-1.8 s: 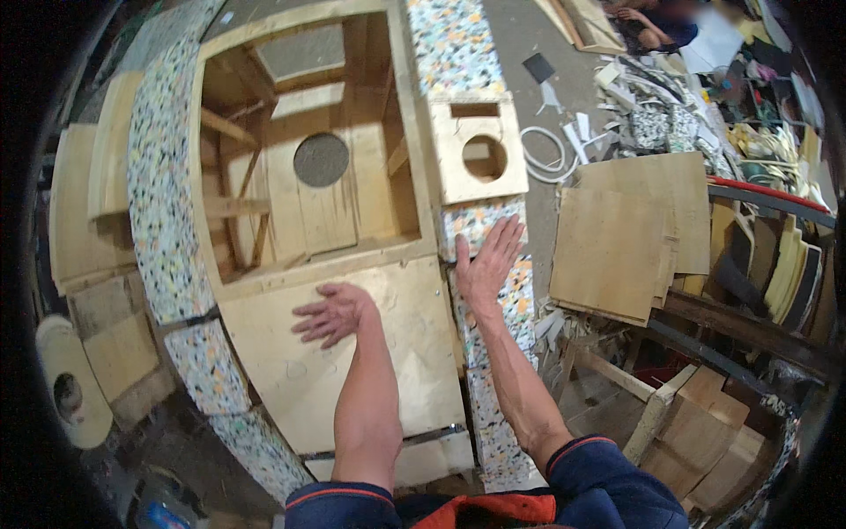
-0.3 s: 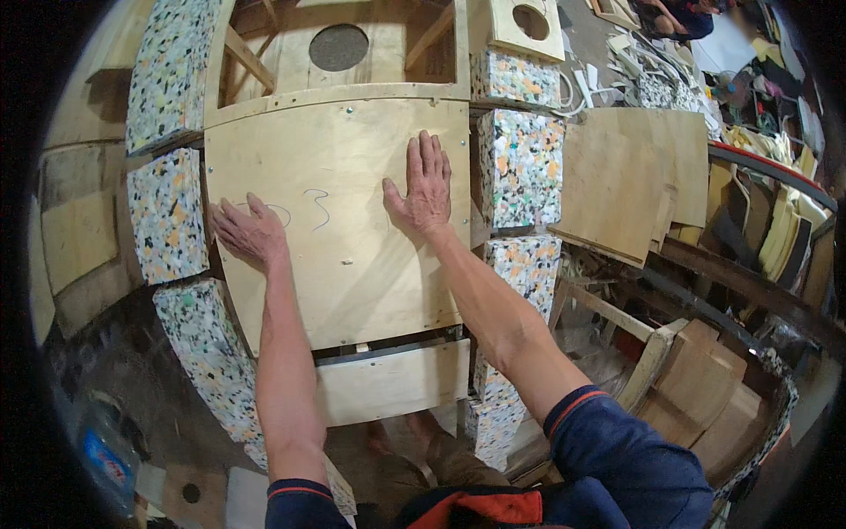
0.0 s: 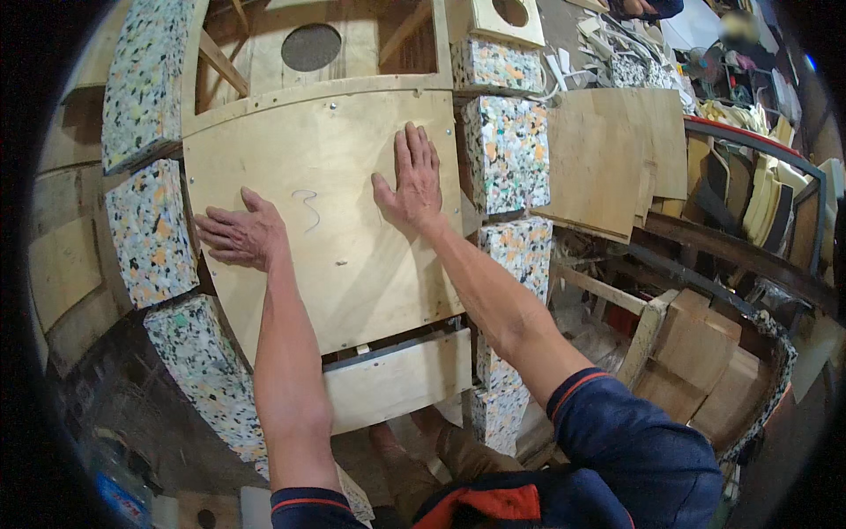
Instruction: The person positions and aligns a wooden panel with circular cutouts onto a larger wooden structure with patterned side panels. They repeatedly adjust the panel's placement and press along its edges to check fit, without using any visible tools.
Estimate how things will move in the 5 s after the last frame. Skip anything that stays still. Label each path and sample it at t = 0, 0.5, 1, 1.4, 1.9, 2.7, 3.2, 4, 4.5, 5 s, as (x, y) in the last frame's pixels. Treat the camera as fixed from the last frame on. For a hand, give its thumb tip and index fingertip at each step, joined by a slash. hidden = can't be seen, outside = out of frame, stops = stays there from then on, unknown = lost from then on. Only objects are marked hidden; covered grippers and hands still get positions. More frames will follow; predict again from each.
right hand: (377, 177)/(401, 133) (536, 80)/(581, 74) (507, 81)/(544, 72) (490, 89)/(529, 75) (413, 140)/(452, 94) (363, 216)/(398, 172) stops

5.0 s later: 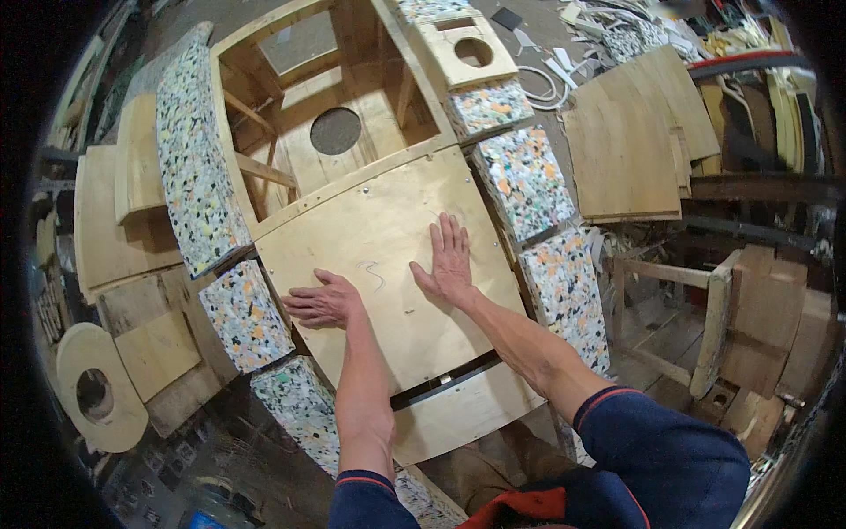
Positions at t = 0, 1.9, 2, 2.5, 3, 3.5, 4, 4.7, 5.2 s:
left hand: (316, 271)/(287, 293) (426, 472)/(420, 472) (392, 411)/(372, 411) (358, 199)/(322, 216) (362, 201)/(325, 226) (365, 208)/(327, 230) stops
right hand: (413, 264)/(433, 221) (565, 456)/(568, 452) (577, 447)/(578, 441) (604, 386)/(605, 373) (520, 132)/(519, 121) (470, 26)/(474, 54) (463, 24)/(457, 43) (458, 29)/(461, 43) (408, 47)/(424, 55)

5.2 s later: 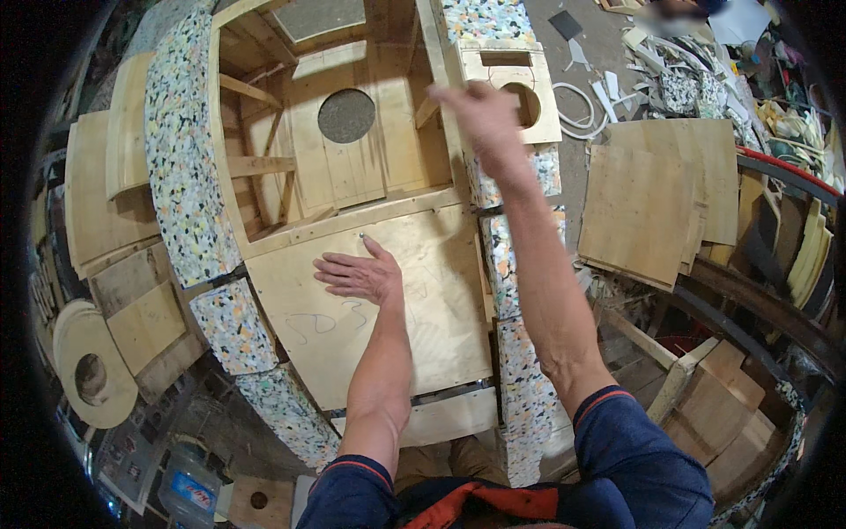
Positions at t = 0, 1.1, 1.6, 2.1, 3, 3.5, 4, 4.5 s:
right hand: (440, 88)/(459, 91) (405, 138)/(435, 131) (482, 84)/(495, 86) (450, 164)/(476, 122) (431, 323)/(448, 305) (433, 315)/(450, 299) (430, 314)/(450, 289) (453, 376)/(464, 364)

